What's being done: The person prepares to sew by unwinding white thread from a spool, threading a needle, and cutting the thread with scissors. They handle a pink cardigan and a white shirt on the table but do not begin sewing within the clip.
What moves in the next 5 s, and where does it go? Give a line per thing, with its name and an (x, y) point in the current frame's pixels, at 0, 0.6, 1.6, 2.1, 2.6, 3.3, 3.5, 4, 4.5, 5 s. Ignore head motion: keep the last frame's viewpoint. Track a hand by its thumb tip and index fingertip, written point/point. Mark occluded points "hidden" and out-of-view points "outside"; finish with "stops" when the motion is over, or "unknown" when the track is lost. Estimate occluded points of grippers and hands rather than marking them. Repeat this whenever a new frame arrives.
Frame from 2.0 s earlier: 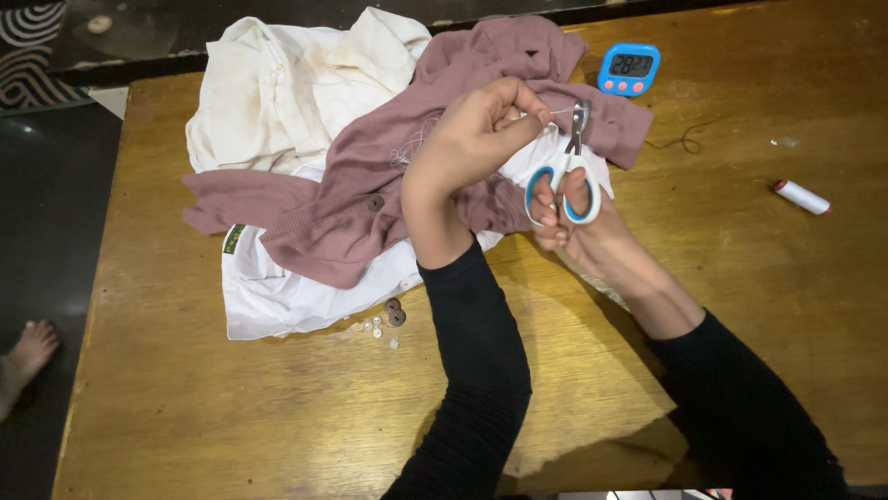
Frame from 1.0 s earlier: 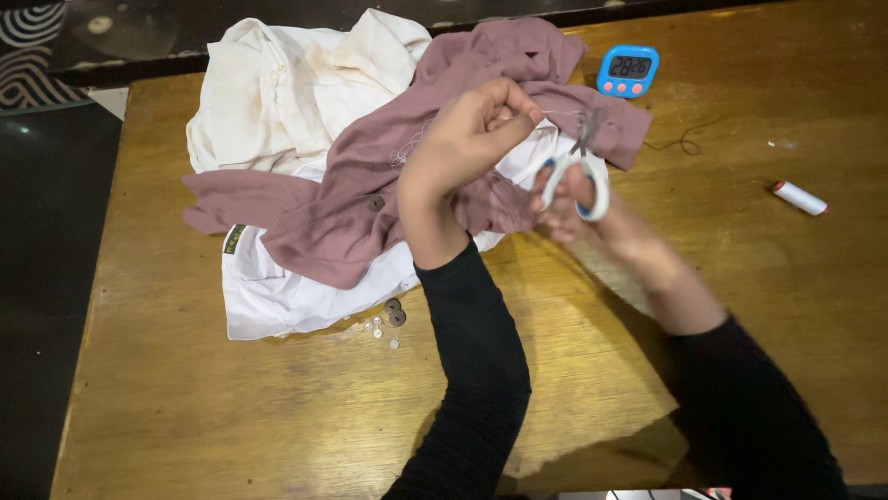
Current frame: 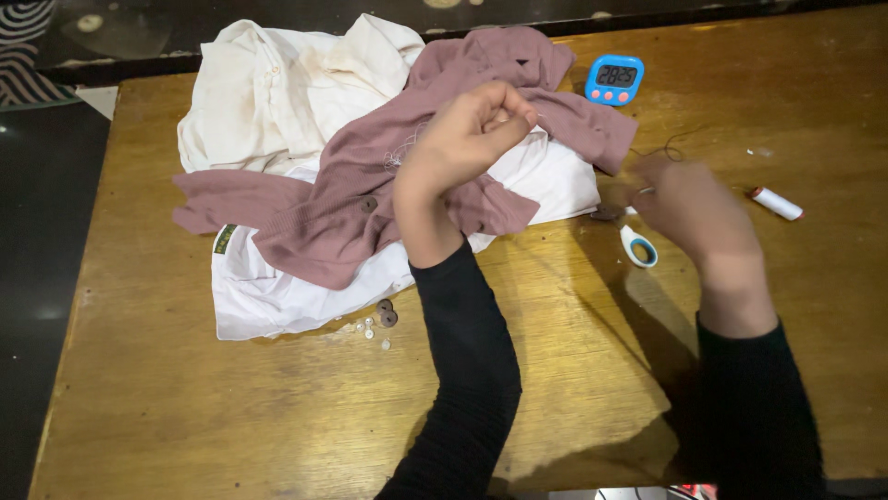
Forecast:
white thread: (538, 122) (557, 139) (543, 80) (556, 86) (558, 82) (521, 144) (496, 254) (484, 272) (478, 289) (497, 280)
left hand: (531, 121)/(526, 125) (542, 123)/(538, 115) (535, 77)/(535, 76) (538, 82)/(542, 80) (539, 83)/(544, 79) (473, 131)/(493, 126) (498, 274)/(525, 274) (473, 313)/(494, 305) (471, 320)/(484, 313) (470, 313)/(480, 320)
right hand: (628, 198)/(630, 176) (582, 147)/(574, 151) (604, 156)/(612, 125) (557, 107)/(571, 92) (574, 92)/(580, 89) (582, 170)/(594, 163) (534, 259)/(543, 249) (487, 324)/(495, 320) (482, 328)/(488, 316) (485, 329)/(486, 317)

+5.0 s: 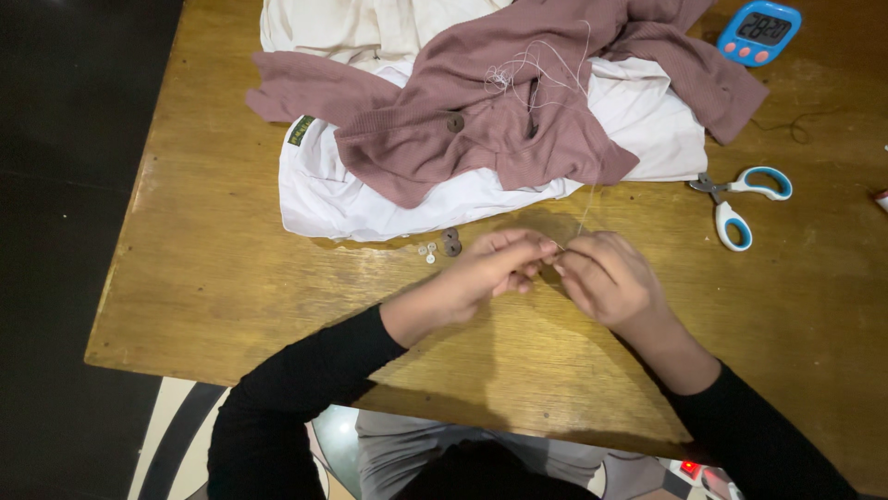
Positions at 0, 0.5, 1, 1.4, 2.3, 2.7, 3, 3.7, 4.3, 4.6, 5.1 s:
white thread: (583, 219) (579, 211) (576, 210) (562, 211) (554, 219) (553, 220) (585, 213) (569, 212) stops
left hand: (543, 249)/(550, 258) (540, 240)/(551, 243) (545, 266)/(550, 257) (541, 255)/(549, 249) (542, 247)/(555, 246) (542, 253)/(554, 251) (544, 256)/(553, 250) (547, 262)/(550, 248) (543, 256)/(547, 237) (534, 268)/(547, 252) (542, 262)/(549, 239)
right hand: (557, 268)/(566, 255) (563, 255)/(571, 248) (571, 244)/(580, 235) (556, 257)/(573, 251) (551, 263)/(565, 257) (557, 257)/(569, 249) (564, 257)/(578, 248) (569, 253)/(570, 246) (566, 256)/(565, 242) (568, 253)/(567, 242) (563, 256)/(561, 247)

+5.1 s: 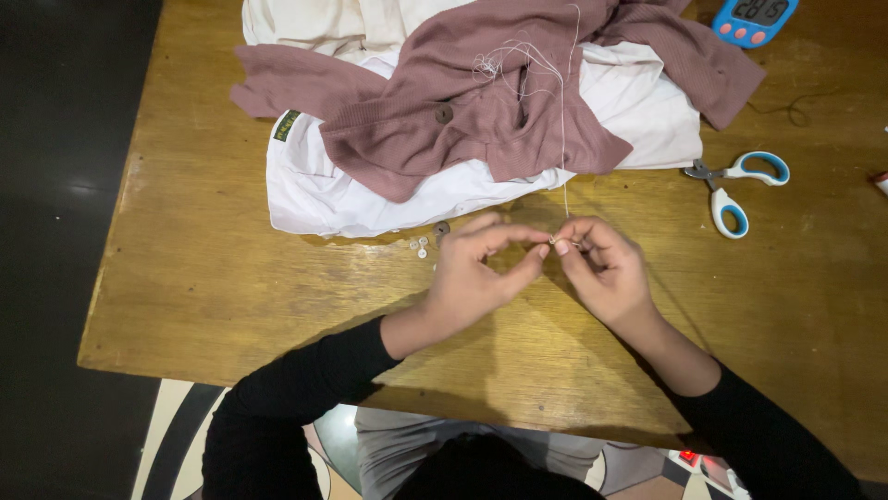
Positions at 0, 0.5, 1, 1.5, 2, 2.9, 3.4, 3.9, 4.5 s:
white thread: (566, 206) (565, 206) (568, 206) (569, 206) (576, 205) (560, 209) (562, 209) (548, 209) (547, 210)
left hand: (538, 257)/(545, 233) (533, 253)/(536, 236) (528, 243)/(530, 230) (525, 243)/(524, 228) (524, 243)/(522, 230) (537, 256)/(544, 240) (541, 251)/(556, 243) (530, 226)/(550, 235) (543, 251)/(555, 246)
right hand: (561, 250)/(558, 241) (560, 250)/(556, 238) (570, 241)/(567, 232) (575, 237)/(574, 227) (587, 227)/(591, 220) (552, 257)/(565, 249) (559, 255)/(572, 249) (561, 258)/(576, 255) (555, 264)/(573, 263)

